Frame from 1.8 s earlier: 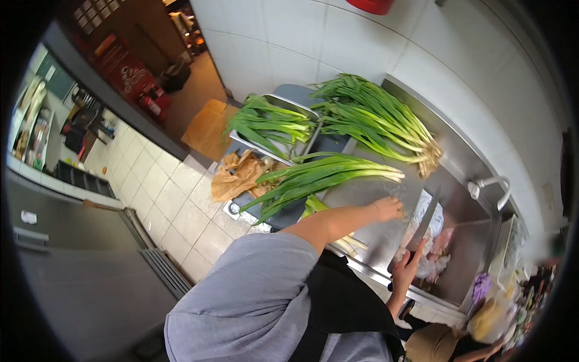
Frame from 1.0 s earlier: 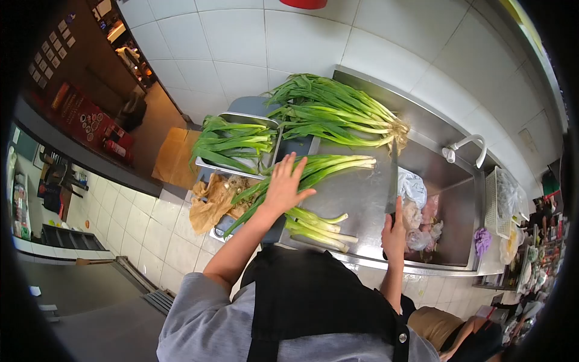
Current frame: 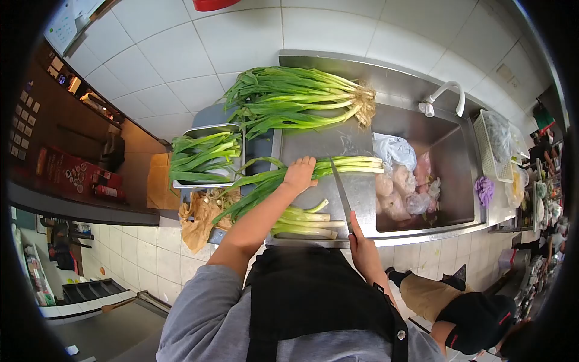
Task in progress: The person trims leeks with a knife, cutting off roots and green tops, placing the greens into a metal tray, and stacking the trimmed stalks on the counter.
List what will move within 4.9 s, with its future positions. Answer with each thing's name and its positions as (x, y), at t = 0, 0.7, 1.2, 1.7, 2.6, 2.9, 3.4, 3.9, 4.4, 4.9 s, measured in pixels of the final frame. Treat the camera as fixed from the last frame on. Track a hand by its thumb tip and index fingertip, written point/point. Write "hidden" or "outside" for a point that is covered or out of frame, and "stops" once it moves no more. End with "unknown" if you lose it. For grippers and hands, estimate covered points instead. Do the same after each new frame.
kitchen knife: (344, 199) (337, 190) (332, 181) (342, 179) (398, 195) (388, 186) (393, 185) (400, 194) (375, 197) (365, 199)
bunch of leafy leeks: (294, 176) (294, 175) (227, 163) (177, 164) (202, 165) (202, 165) (202, 165) (202, 165) hidden hidden
handful of white leek stalks: hidden hidden (355, 162) (355, 162) (336, 173) (311, 206) stops
bunch of leafy leeks: (294, 119) (294, 119) (294, 119) (294, 119) (294, 119) (294, 119) (294, 119) (302, 117) (292, 163) (297, 156)
left hand: (315, 183)/(310, 165) (314, 183)/(310, 168) (273, 157)/(264, 134) (215, 169)/(217, 150) (319, 177)/(333, 164) (295, 206)/(309, 195) (317, 141)/(323, 121) (315, 136)/(317, 111) (309, 193)/(326, 160) (344, 174)/(358, 157)
right hand: (351, 238)/(356, 213) (342, 224)/(345, 200) (338, 213)/(341, 190) (343, 217)/(351, 194) (390, 223)/(405, 205) (384, 215)/(397, 195) (386, 220)/(399, 200) (390, 231)/(404, 212) (372, 230)/(383, 208) (361, 237)/(371, 216)

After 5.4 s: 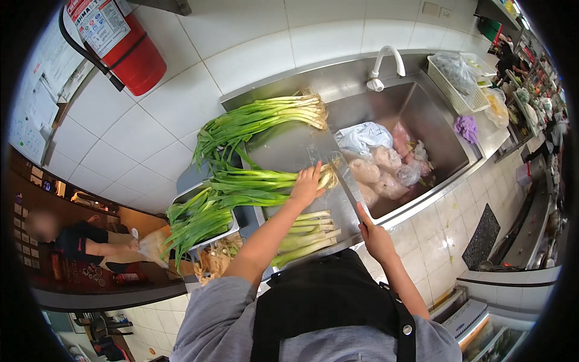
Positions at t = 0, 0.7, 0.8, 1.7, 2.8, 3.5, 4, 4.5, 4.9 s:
kitchen knife: (348, 191) (347, 196) (347, 196) (341, 189) (368, 174) (339, 150) (328, 176) (348, 190) (307, 196)
bunch of leafy leeks: (270, 186) (270, 186) (270, 186) (270, 188) (239, 192) (239, 192) (238, 195) (252, 188) (258, 191)
clump of leek roots: hidden hidden hidden (335, 167) (334, 173) (206, 258) hidden hidden hidden
left hand: (324, 191)/(319, 161) (323, 191)/(323, 171) (324, 189)/(325, 172) (324, 189)/(320, 167) (337, 183)/(335, 174) (215, 258)/(203, 251) (254, 209)/(236, 181) (268, 186)/(263, 167) (273, 183)/(272, 175)
right hand: (362, 227)/(361, 203) (361, 231)/(360, 207) (361, 231)/(360, 206) (358, 226)/(355, 200) (376, 207)/(380, 183) (353, 179)/(353, 155) (346, 202)/(341, 178) (356, 217)/(358, 191) (326, 225)/(321, 201)

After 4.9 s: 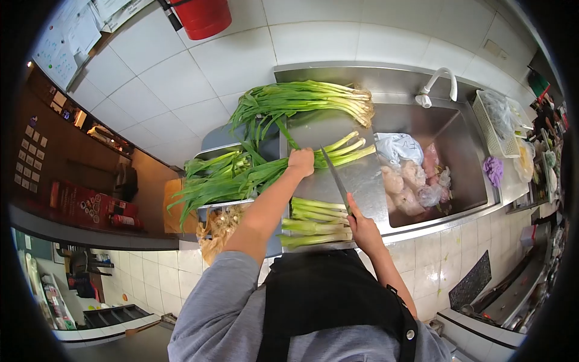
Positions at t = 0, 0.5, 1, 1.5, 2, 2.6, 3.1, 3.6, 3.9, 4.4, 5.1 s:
kitchen knife: (339, 186) (331, 178) (327, 169) (335, 186) (326, 187) (378, 182) (401, 186) (400, 171) (415, 190) (416, 186) (369, 185)
bunch of leafy leeks: (285, 168) (285, 172) (280, 172) (193, 137) (204, 163) (214, 167) (214, 167) hidden hidden hidden hidden
handful of white leek stalks: hidden hidden hidden (349, 150) (349, 150) (349, 150) (336, 182) (321, 188) stops
bunch of leafy leeks: hidden hidden hidden hidden hidden hidden hidden (311, 95) (319, 93) (319, 95) (293, 165)
left hand: (306, 164)/(307, 156) (307, 166)/(307, 159) (307, 167)/(307, 157) (212, 127)/(212, 115) (218, 157)/(218, 144) (337, 154)/(331, 124) (334, 188)/(343, 171) (329, 110)/(330, 93) (338, 101)/(341, 83) (333, 98)/(346, 86) (328, 166)/(333, 148)
right hand: (350, 219)/(352, 195) (340, 205)/(341, 182) (337, 197)/(336, 174) (344, 212)/(343, 189) (337, 219)/(337, 194) (375, 222)/(387, 197) (398, 224)/(410, 201) (400, 210)/(411, 187) (410, 227)/(423, 206) (411, 222)/(424, 200) (373, 221)/(380, 196)

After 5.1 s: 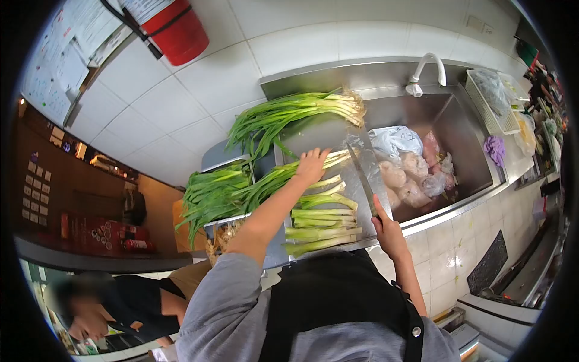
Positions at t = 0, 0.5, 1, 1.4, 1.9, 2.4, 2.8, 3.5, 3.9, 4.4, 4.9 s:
kitchen knife: (365, 186) (370, 184) (362, 181) (356, 176) (356, 179) (342, 184) (325, 189) (297, 178) (299, 172) (334, 179) (364, 185)
bunch of leafy leeks: (289, 174) (292, 175) (289, 177) (288, 179) (283, 175) (279, 181) (276, 177) (271, 182) (234, 157) (165, 186) (213, 195)
left hand: (324, 170)/(328, 152) (330, 170)/(328, 159) (327, 170)/(326, 162) (327, 170)/(327, 164) (325, 169)/(320, 150) (289, 194)/(288, 161) (287, 181)/(282, 162) (286, 180)/(281, 168) (257, 149)/(249, 130) (196, 165)/(199, 155) (278, 167)/(270, 156)
right hand: (374, 220)/(378, 195) (376, 218)/(379, 194) (370, 214)/(371, 190) (364, 201)/(363, 179) (364, 212)/(365, 187) (353, 213)/(353, 189) (342, 219)/(339, 193) (317, 210)/(311, 185) (314, 197)/(310, 174) (346, 211)/(347, 183) (368, 220)/(376, 191)

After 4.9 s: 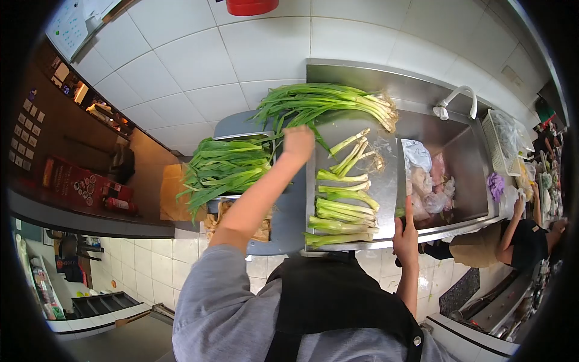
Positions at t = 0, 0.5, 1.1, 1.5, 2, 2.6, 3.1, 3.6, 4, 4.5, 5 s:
kitchen knife: (401, 188) (417, 197) (412, 184) (419, 185) (421, 176) (386, 187) (385, 180) (378, 178) (413, 207) (423, 187) (380, 146)
handful of white leek stalks: (351, 154) (349, 153) (351, 205) (351, 205) (351, 205) (351, 205) (351, 205) (351, 205) hidden hidden hidden
single leafy leek: hidden hidden hidden (334, 96) (341, 96) (302, 159) (300, 160) (298, 150) (322, 147) stops
clump of leek roots: (378, 162) (378, 162) (378, 162) (378, 162) (378, 162) (378, 162) (378, 158) (379, 158) (379, 158) (384, 159) (233, 212)
left hand: (309, 152)/(303, 139) (339, 161)/(341, 150) (352, 145)/(353, 121) (347, 105)/(356, 91) (357, 104)/(360, 95) (331, 165)/(332, 158) (329, 167)/(332, 159) (330, 149)/(329, 139) (373, 151)/(378, 134) (380, 171)/(385, 158) (244, 215)/(233, 202)
right hand: (398, 221)/(410, 197) (412, 230)/(425, 209) (410, 214)/(421, 191) (418, 218)/(428, 196) (419, 212)/(429, 190) (391, 219)/(396, 197) (395, 207)/(396, 184) (390, 205)/(389, 183) (412, 237)/(420, 213) (424, 218)/(432, 196) (394, 180)/(396, 154)

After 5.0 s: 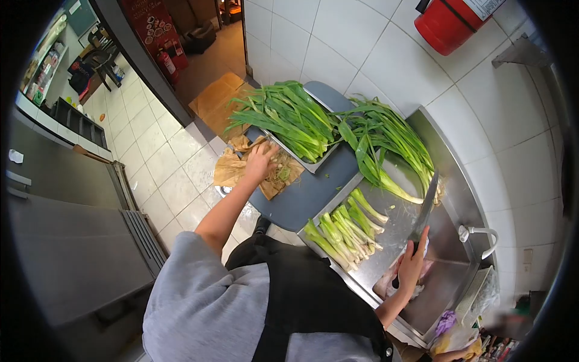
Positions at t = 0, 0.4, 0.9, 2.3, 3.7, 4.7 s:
kitchen knife: (424, 213) (421, 230) (394, 233) (384, 218) (380, 223) (416, 270)
single leafy leek: (375, 174) (375, 174) (377, 174) (372, 173) (308, 119) (308, 119)
white leek stalk: hidden hidden hidden hidden (412, 193) (403, 221)
left hand: (275, 164)/(279, 146) (341, 162)/(350, 145) (373, 181)/(383, 168) (376, 176)/(377, 174) (363, 143)/(379, 129) (377, 213)/(388, 209)
right hand: (412, 244)/(428, 228) (407, 261)/(425, 245) (381, 261)/(398, 245) (373, 246)/(387, 229) (365, 250)/(384, 237) (394, 293)/(413, 284)

